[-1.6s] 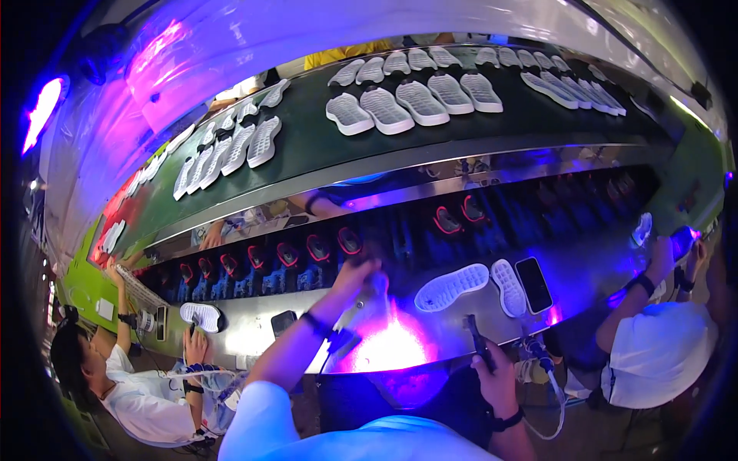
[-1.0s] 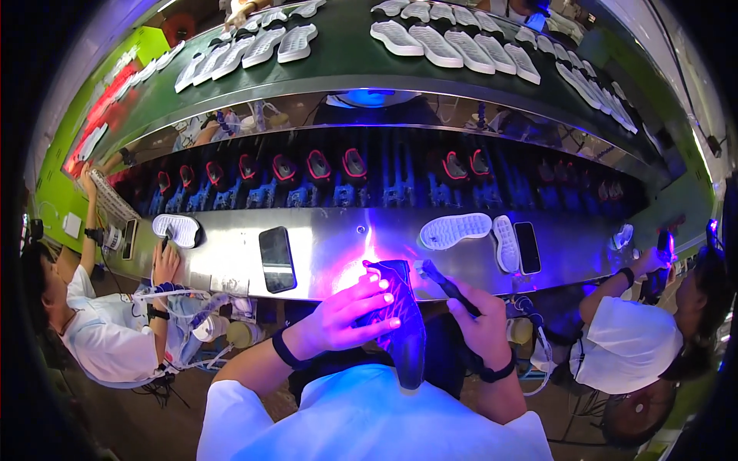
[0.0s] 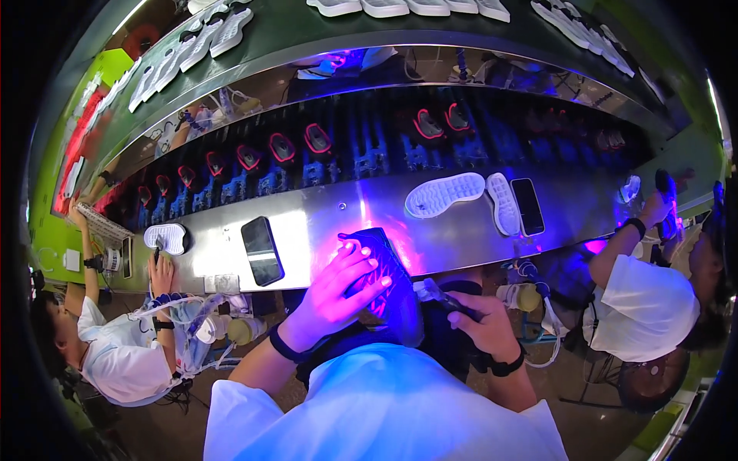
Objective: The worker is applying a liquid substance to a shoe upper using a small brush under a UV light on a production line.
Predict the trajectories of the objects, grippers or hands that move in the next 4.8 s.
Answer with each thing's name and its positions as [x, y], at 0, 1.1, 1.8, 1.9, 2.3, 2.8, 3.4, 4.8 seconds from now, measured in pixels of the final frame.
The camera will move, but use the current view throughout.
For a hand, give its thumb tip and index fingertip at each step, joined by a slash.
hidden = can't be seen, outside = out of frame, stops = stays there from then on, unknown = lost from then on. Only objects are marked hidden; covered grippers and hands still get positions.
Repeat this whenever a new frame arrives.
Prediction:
small black-handled brush: [447, 301] [453, 302] [457, 289] [461, 285] [459, 279] [440, 274] [454, 292] [466, 307]
black shoe upper with red laces: [385, 284] [375, 291] [390, 284] [394, 284] [400, 282] [386, 293] [406, 286] [396, 271]
left hand: [367, 295]/[387, 283] [355, 301]/[368, 266] [370, 299]/[378, 260] [375, 304]/[383, 263] [398, 320]/[396, 275] [385, 323]/[391, 289] [402, 297]/[407, 287] [396, 274]/[392, 266]
right hand: [447, 318]/[442, 295] [453, 322]/[453, 297] [463, 305]/[460, 279] [466, 300]/[462, 274] [460, 292]/[458, 268] [446, 291]/[439, 262] [453, 306]/[452, 285] [470, 323]/[466, 302]

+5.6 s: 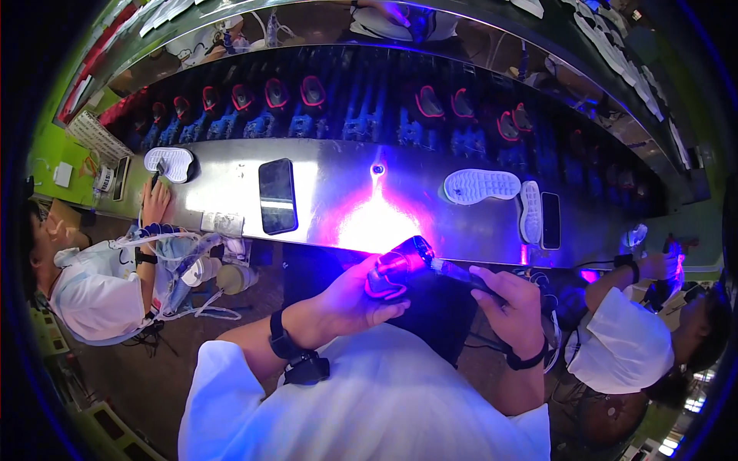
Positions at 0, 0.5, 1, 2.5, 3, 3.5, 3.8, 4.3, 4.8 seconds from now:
small black-handled brush: [464, 277] [451, 294] [478, 292] [512, 255] [507, 251] [516, 253] [521, 261] [515, 255] [495, 270]
black shoe upper with red laces: [399, 267] [383, 278] [402, 244] [390, 94] hidden hidden hidden [356, 79] [356, 79]
black shoe upper with red laces: [462, 105] [462, 105] [462, 105] [462, 105] [462, 105] [451, 102] [439, 105] [474, 261] [456, 288]
left hand: [378, 252]/[408, 275] [372, 256]/[404, 281] [376, 257]/[403, 237] [390, 72]/[384, 65] [407, 77]/[395, 80] [444, 78]/[433, 66] [429, 92]/[418, 94] [449, 258]/[459, 226] [433, 286]/[463, 288]
right hand: [473, 296]/[473, 267] [446, 303]/[448, 278] [477, 308]/[486, 282] [500, 278]/[502, 267] [496, 268]/[504, 250] [509, 266]/[517, 252] [512, 275]/[520, 259] [510, 272]/[516, 247] [492, 287]/[496, 259]

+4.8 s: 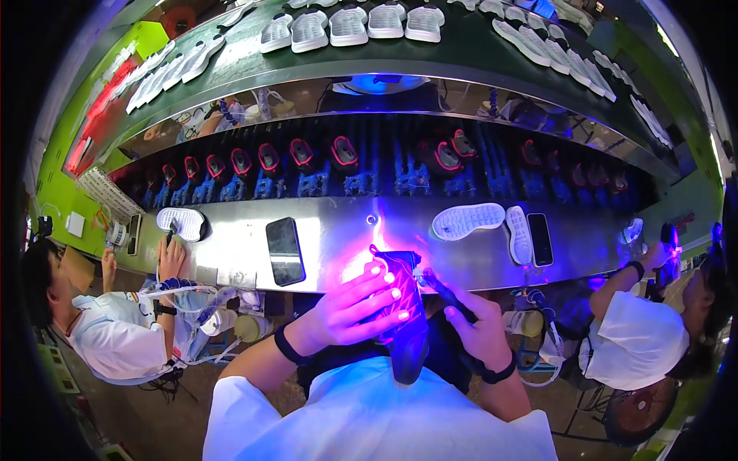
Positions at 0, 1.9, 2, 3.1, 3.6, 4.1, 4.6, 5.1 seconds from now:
small black-handled brush: [447, 295] [465, 305] [464, 303] [457, 306] [473, 315] [476, 320] [468, 299] [472, 293]
black shoe upper with red laces: [401, 313] [408, 297] [409, 297] [415, 298] [424, 280] [411, 284] [404, 299] [404, 272]
left hand: [387, 315]/[406, 312] [392, 323]/[401, 285] [394, 326]/[403, 287] [410, 305]/[413, 295] [429, 288]/[422, 278] [411, 280]/[409, 278] [388, 278]/[409, 293] [404, 272]/[394, 252]
right hand: [447, 310]/[446, 284] [461, 320]/[461, 296] [459, 319]/[460, 296] [456, 321]/[453, 299] [474, 331]/[472, 308] [478, 335]/[475, 312] [477, 315]/[471, 287] [483, 307]/[478, 282]

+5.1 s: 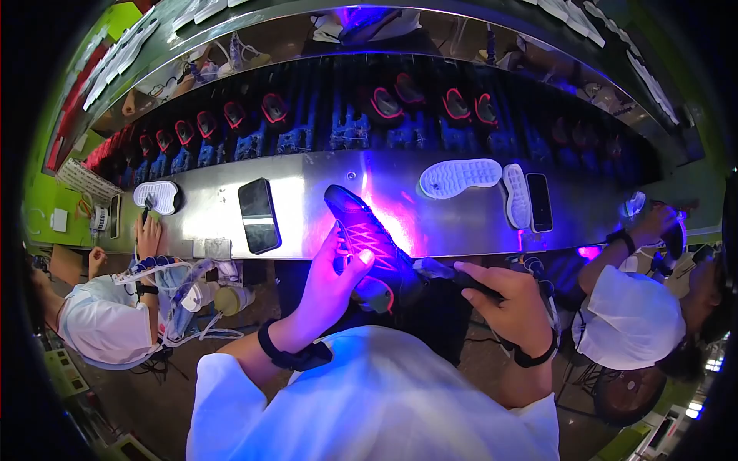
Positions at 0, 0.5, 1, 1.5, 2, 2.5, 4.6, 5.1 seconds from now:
small black-handled brush: [455, 277] [460, 279] [451, 271] [449, 263] [456, 258] [462, 247] [503, 240] [497, 246]
black shoe upper with red laces: [369, 249] [377, 263] [381, 275] [389, 263] [404, 263] [321, 134] hidden [329, 101]
black shoe upper with red laces: [408, 89] [408, 89] [408, 89] [408, 89] [408, 89] [408, 89] [454, 117] [513, 275]
left hand: [368, 250]/[360, 221] [362, 245]/[379, 253] [360, 253]/[386, 261] [376, 256]/[412, 291] [383, 249]/[411, 251] [332, 120]/[316, 115] [392, 113]/[384, 106] [438, 280]/[455, 262]
right hand: [468, 294]/[463, 263] [470, 299]/[464, 269] [468, 288]/[458, 259] [464, 278]/[458, 252] [457, 268]/[457, 244] [457, 266]/[460, 245] [499, 255]/[507, 234] [495, 263]/[500, 235]

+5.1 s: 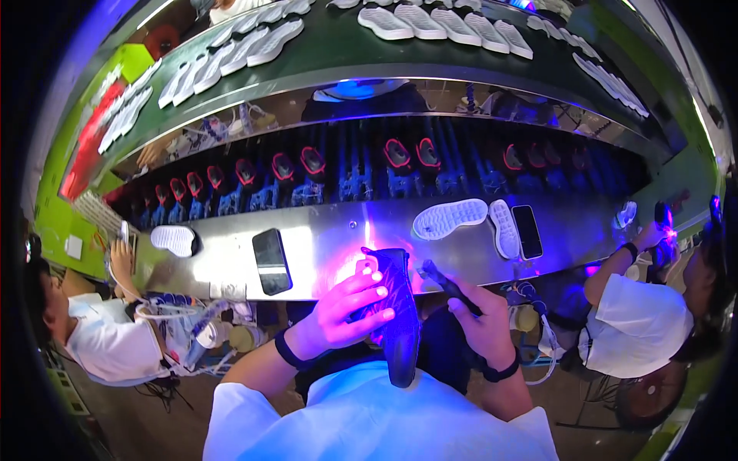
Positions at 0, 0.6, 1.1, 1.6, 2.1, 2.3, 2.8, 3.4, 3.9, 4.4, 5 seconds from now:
small black-handled brush: [450, 287] [445, 333] [456, 314] [450, 336] [453, 317] [453, 303] [461, 286] [443, 309] [451, 303] [458, 323] [446, 297]
black shoe upper with red laces: [394, 313] [382, 305] [398, 288] [387, 301] [384, 301] [391, 298] [403, 298] [384, 308] [408, 278] [386, 282] [390, 297]
left hand: [386, 324]/[392, 306] [376, 321]/[392, 315] [389, 305]/[407, 291] [378, 308]/[391, 282] [370, 312]/[382, 280] [378, 325]/[390, 288] [402, 335]/[411, 297] [394, 324]/[401, 307] [404, 290]/[407, 281] [391, 281]/[391, 272] [374, 288]/[399, 300]
right hand: [450, 304]/[450, 275] [446, 349]/[441, 325] [456, 329]/[452, 308] [447, 350]/[443, 331] [456, 332]/[453, 308] [453, 318]/[451, 295] [459, 302]/[457, 277] [444, 323]/[441, 298] [454, 318]/[451, 295] [457, 339]/[455, 319] [458, 311]/[451, 287]

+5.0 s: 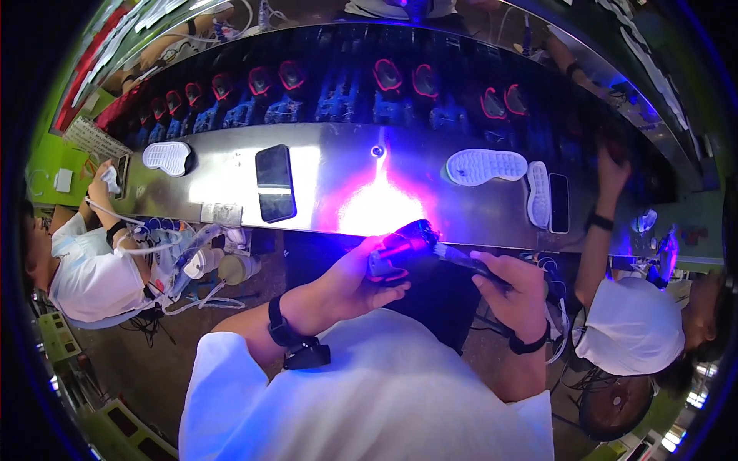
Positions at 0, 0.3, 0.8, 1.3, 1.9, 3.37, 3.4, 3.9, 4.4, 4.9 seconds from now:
small black-handled brush: [467, 262] [468, 250] [473, 253] [448, 232] [510, 236] [507, 232] [506, 233] [491, 246] [496, 249] [491, 276]
black shoe upper with red laces: [401, 254] [406, 244] [405, 261] [396, 203] [319, 81] [325, 66] stops
black shoe upper with red laces: [426, 81] [426, 81] [426, 81] [426, 81] [426, 81] [456, 224] [460, 233] [458, 258] [473, 252] [457, 239]
left hand: [380, 234]/[406, 250] [398, 244]/[427, 287] [379, 233]/[414, 248] [388, 203]/[402, 170] [347, 61]/[340, 51] [434, 224]/[439, 185] [433, 242]/[447, 207] [429, 269]/[451, 257] [442, 268]/[468, 258] [428, 249]/[454, 229]
right hand: [476, 280]/[475, 252] [476, 267]/[478, 243] [469, 275]/[472, 244] [442, 246]/[447, 220] [505, 255]/[516, 231] [504, 247]/[508, 224] [503, 246]/[508, 222] [487, 264]/[492, 235] [498, 265]/[501, 238] [489, 293]/[486, 270]

